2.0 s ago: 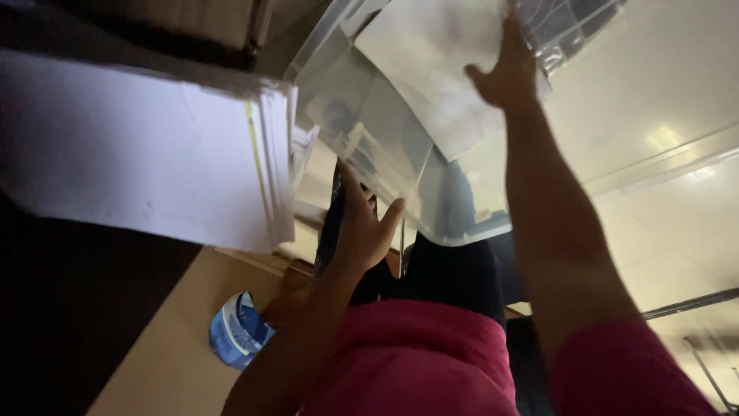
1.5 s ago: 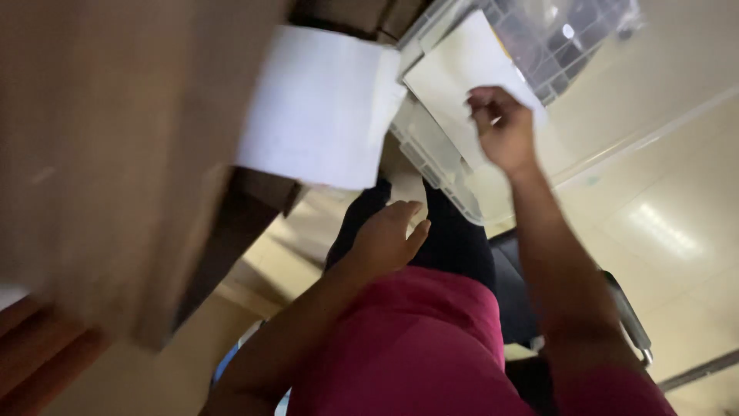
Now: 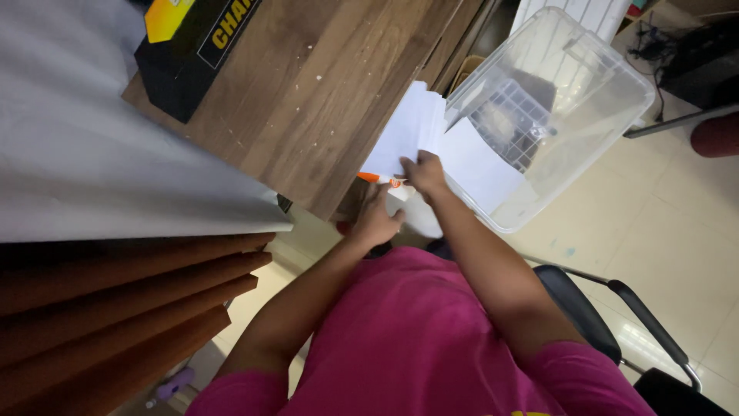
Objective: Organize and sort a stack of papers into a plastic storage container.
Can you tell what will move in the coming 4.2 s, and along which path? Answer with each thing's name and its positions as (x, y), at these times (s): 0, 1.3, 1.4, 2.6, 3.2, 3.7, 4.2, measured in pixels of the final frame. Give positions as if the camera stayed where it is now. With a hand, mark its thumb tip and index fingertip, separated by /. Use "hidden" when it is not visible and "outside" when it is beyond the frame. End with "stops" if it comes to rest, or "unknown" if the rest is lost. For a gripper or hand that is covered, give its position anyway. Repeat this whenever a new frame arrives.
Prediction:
white papers with faint markings: (404, 133) (497, 152) (478, 150) (473, 160) stops
printed document with black seal: hidden (398, 105) (398, 105) (398, 105) (398, 105) (398, 105) (405, 123)
left hand: (401, 214)/(390, 180) (463, 203)/(453, 201) (469, 200)/(457, 196) (481, 191)/(466, 189) (478, 167)/(469, 164) (417, 173)/(410, 157) (422, 167)/(406, 148)
right hand: (402, 159)/(402, 163) (535, 175)/(536, 168) (515, 169)/(515, 168) (482, 159)/(501, 142) (490, 179)/(494, 168) (483, 218)/(483, 209) (466, 213)/(464, 204)

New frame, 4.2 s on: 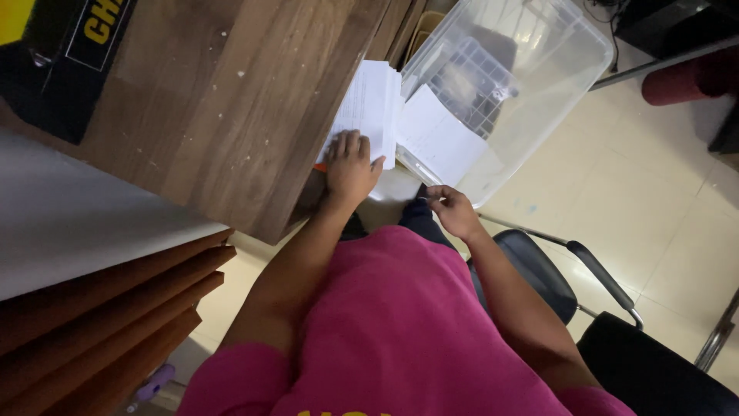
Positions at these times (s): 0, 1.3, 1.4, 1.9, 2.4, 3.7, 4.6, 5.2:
printed document with black seal: (360, 113) (419, 116) (425, 111) (410, 122) (397, 123) (442, 111) (493, 153) (470, 105)
left hand: (383, 161)/(365, 141) (367, 172)/(345, 152) (378, 155)/(356, 131) (341, 135)/(342, 128) (313, 156)/(307, 159) (397, 167)/(400, 173) (485, 147)/(481, 154) (451, 138)/(440, 142)
right hand: (432, 201)/(430, 191) (463, 158)/(455, 146) (468, 159)/(461, 146) (454, 160)/(450, 153) (458, 151)/(456, 151) (488, 155)/(482, 152) (540, 148)/(547, 139) (512, 97)/(511, 100)

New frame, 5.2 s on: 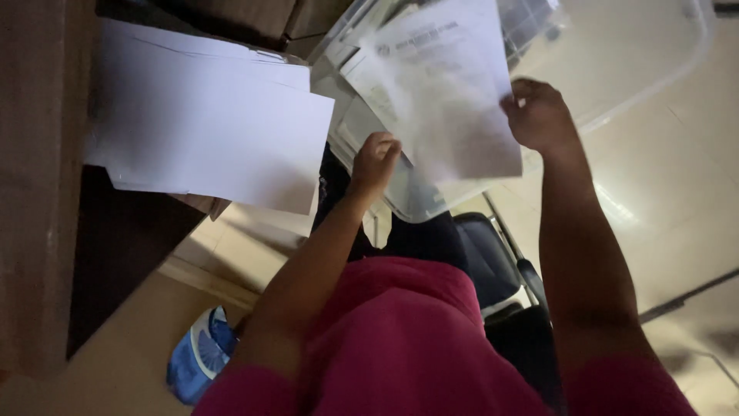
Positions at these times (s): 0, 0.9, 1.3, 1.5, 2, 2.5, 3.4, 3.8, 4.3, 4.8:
printed document with black seal: (445, 92) (415, 98) (415, 98) (415, 98) (415, 98) (415, 98) hidden hidden hidden hidden
blank white sheet: (214, 139) (214, 139) (255, 133) (283, 143) (340, 150) (429, 141) (408, 77) (384, 74) stops
thin bunch of blank white sheets: hidden hidden hidden hidden (215, 135) (215, 135) (215, 135) (215, 135) (290, 178) (412, 197)
left hand: (400, 144)/(391, 138) (364, 210)/(365, 199) (316, 244)/(318, 238) (296, 233)/(305, 220) (323, 233)/(335, 215) (390, 148)/(395, 145) (399, 148)/(386, 121) (368, 229)/(368, 223) (264, 201)/(291, 191) (362, 190)/(367, 183)
right hand: (497, 108)/(500, 103) (407, 93)/(400, 83) (325, 183)/(327, 178) (347, 199)/(350, 200) (411, 205)/(409, 199) (509, 199)/(505, 200) (435, 82)/(448, 50) (373, 146)/(365, 118) (363, 217)/(367, 216) (453, 251)/(467, 232)

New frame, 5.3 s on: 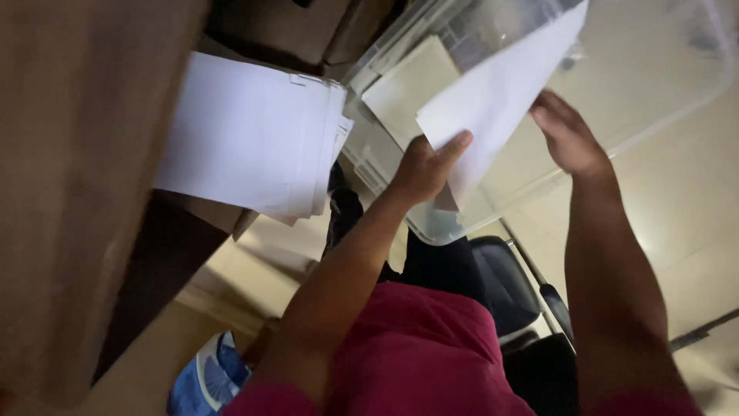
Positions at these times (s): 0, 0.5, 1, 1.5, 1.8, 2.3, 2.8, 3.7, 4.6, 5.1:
thin bunch of blank white sheets: (494, 102) (431, 101) (421, 108) (433, 101) (433, 101) (433, 101) (433, 101) (433, 101) hidden hidden
thick bundle of white papers: (248, 136) (248, 136) (248, 136) (248, 136) (256, 154) (262, 131) (326, 217) outside outside (452, 170)
left hand: (467, 138)/(467, 130) (415, 143)/(387, 130) (421, 174)/(417, 159) (347, 249)/(348, 238) (255, 236)/(218, 199) (244, 223)/(222, 196) (269, 240)/(291, 208) outside (19, 338)/(56, 279) (411, 240)/(415, 210)
right hand: (536, 114)/(524, 87) (461, 90)/(475, 65) (439, 110)/(464, 86) (365, 147)/(351, 140) (300, 151)/(308, 134) (258, 165)/(267, 152) (363, 277)/(362, 263) outside (202, 236)/(201, 195) (473, 257)/(491, 224)

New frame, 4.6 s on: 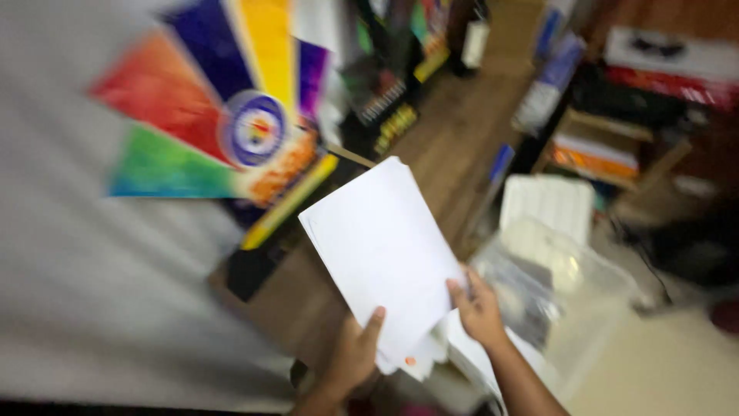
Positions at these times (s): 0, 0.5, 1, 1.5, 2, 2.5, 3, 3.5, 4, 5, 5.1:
thick bundle of white papers: (383, 257) (535, 302) (490, 342) (480, 353) (489, 351) stops
document with yellow and blue logo: (409, 319) (409, 319) (409, 319) (409, 319) (409, 319) (409, 319) (412, 322) (414, 322) (417, 321) (502, 344) (500, 340)
left hand: (382, 309)/(384, 302) (530, 342)/(524, 333) (490, 381)/(481, 363) (491, 384)/(483, 359) (490, 391)/(485, 371) (415, 383)/(403, 349) (402, 386)/(402, 355) (402, 395)/(404, 356) (407, 394)/(412, 367) (477, 348)/(473, 349) (478, 356)/(474, 361)
right hand: (450, 283)/(451, 267) (574, 352)/(574, 338) (526, 361)/(524, 360) (508, 345)/(520, 332) (490, 328)/(483, 320) (434, 350)/(437, 330) (417, 358)/(434, 344) (412, 354)/(421, 350) (436, 357)/(434, 349) (539, 367)/(535, 367) (542, 359)/(546, 350)

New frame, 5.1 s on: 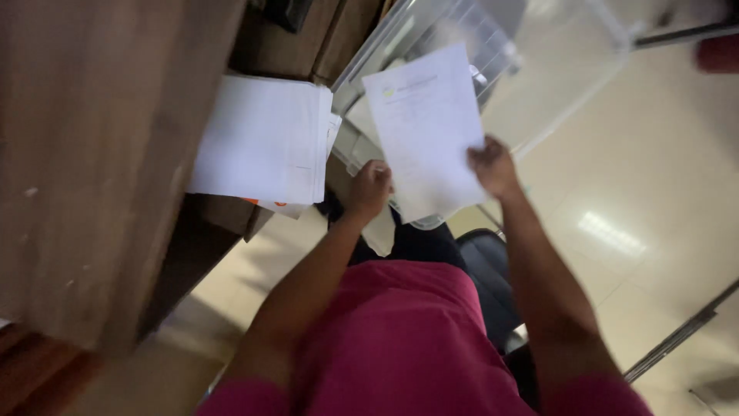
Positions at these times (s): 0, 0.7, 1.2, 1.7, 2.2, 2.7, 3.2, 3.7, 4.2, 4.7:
document with yellow and blue logo: (427, 133) (406, 120) (413, 149) stops
bundle of long white papers: (260, 139) (260, 139) (260, 139) (260, 139) (258, 177) (276, 165) (330, 175) (386, 253) (158, 226) outside
left hand: (390, 169)/(388, 169) (392, 191)/(374, 163) (353, 224)/(351, 206) (298, 200)/(275, 173) (283, 222)/(289, 205) (301, 232)/(289, 203) (290, 259)/(279, 230) (331, 262)/(340, 243) (95, 370)/(124, 315) outside
right hand: (471, 156)/(479, 142) (425, 131)/(443, 102) (413, 159)/(421, 140) (363, 248)/(367, 233) (338, 247)/(339, 225) (306, 220)/(309, 209) (394, 197)/(395, 207) (439, 284)/(444, 254) (248, 327)/(263, 289) (107, 250)/(92, 199)

